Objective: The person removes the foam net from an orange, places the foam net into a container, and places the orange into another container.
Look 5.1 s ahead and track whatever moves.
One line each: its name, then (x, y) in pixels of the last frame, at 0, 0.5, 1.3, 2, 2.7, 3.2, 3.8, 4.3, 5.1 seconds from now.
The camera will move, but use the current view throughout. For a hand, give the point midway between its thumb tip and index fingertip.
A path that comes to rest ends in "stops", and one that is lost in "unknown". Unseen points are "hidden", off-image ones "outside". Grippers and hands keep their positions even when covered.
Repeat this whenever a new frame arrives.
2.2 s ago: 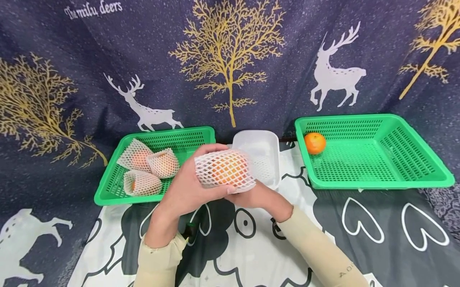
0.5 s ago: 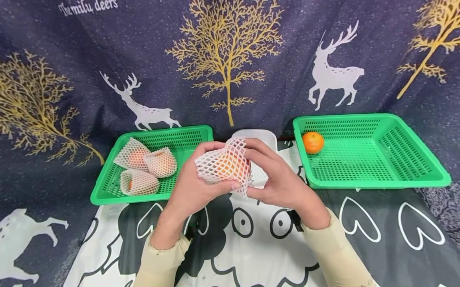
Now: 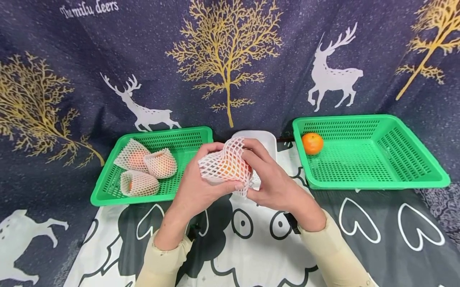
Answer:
orange: (235, 167) (236, 166) (242, 168) (250, 167) (265, 158) (277, 151) (284, 145) (298, 138) (297, 137)
white foam net: (226, 166) (226, 165) (227, 166) (230, 164) (231, 161) (239, 162) (245, 167) (251, 169) (255, 170)
left hand: (232, 166) (231, 166) (228, 165) (221, 162) (221, 161) (226, 167) (234, 171) (240, 166) (243, 163)
right hand: (235, 174) (235, 174) (241, 176) (249, 173) (260, 160) (272, 153) (280, 145) (293, 139) (295, 138)

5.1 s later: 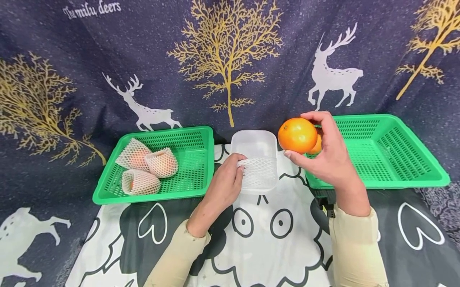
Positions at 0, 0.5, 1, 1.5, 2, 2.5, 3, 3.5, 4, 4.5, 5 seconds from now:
orange: (298, 136) (305, 132) (313, 127) (321, 124) (332, 126) (335, 129) (333, 138) (331, 141) (331, 141) (333, 144) (334, 143)
left hand: (244, 162) (244, 163) (245, 162) (245, 162) (245, 163) (245, 164) (248, 167) (248, 169) stops
right hand: (295, 137) (304, 132) (309, 127) (318, 124) (328, 126) (333, 130) (335, 138) (333, 141) (333, 139) (338, 136) (337, 134)

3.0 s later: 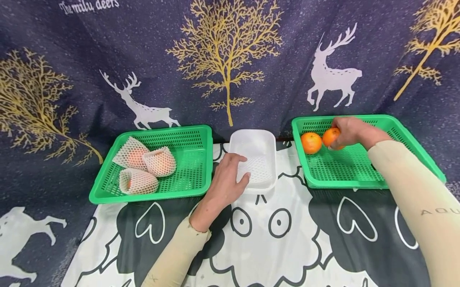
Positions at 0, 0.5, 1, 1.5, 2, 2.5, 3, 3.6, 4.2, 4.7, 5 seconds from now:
left hand: (247, 167) (247, 169) (248, 170) (248, 170) (247, 170) (237, 170) (222, 166) (207, 163) (188, 161) (181, 160) (173, 157)
right hand: (334, 138) (332, 141) (331, 139) (336, 136) (335, 134) (328, 125) (298, 132) (256, 153) (228, 168) (208, 180) (200, 191)

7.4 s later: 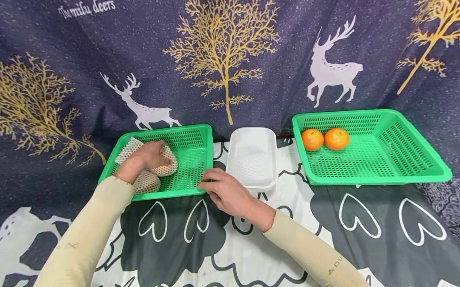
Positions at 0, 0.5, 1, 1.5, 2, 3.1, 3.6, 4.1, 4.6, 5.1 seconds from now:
orange: (165, 161) (166, 161) (167, 161) (168, 161) (168, 162) (167, 161) (170, 158) (176, 155) (181, 153) (190, 153)
white foam net: (166, 162) (168, 161) (170, 162) (171, 162) (170, 163) (170, 162) (172, 160) (178, 157) (184, 156) (195, 157)
left hand: (167, 153) (168, 154) (169, 157) (170, 158) (170, 159) (169, 157) (173, 156) (178, 153) (184, 152) (191, 149)

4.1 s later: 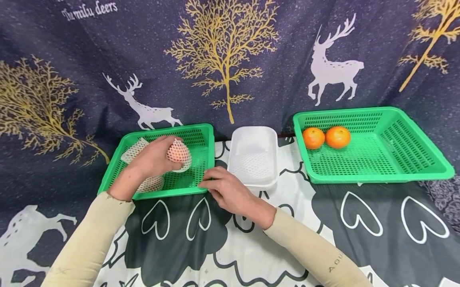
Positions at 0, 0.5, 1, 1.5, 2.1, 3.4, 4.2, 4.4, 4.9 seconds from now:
orange: (177, 153) (182, 151) (190, 150) (199, 151) (213, 152) (235, 159) (232, 159) (231, 158) (230, 154)
white foam net: (178, 155) (183, 153) (191, 152) (201, 152) (215, 153) (235, 161) (233, 160) (233, 160) (231, 155)
left hand: (180, 152) (186, 151) (192, 148) (203, 147) (218, 150) (238, 158) (233, 157) (233, 157) (232, 153)
right hand: (202, 188) (202, 188) (203, 188) (203, 188) (202, 188) (211, 190) (227, 168) (234, 162) (255, 154)

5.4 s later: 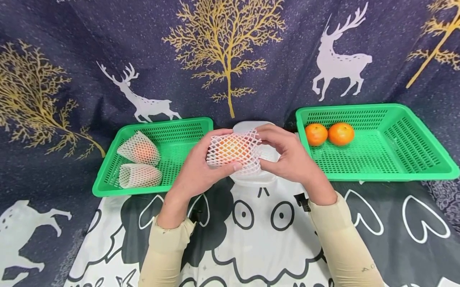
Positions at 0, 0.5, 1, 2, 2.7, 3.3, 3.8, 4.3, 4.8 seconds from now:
orange: (234, 151) (236, 151) (238, 152) (244, 154) (248, 153) (250, 150) (254, 149) (257, 150) (262, 148)
white foam net: (234, 152) (235, 153) (235, 154) (239, 156) (241, 155) (242, 154) (245, 152) stops
right hand: (251, 152) (246, 155) (245, 157) (245, 158) (247, 158) (250, 155) (256, 153) (259, 152) (260, 150)

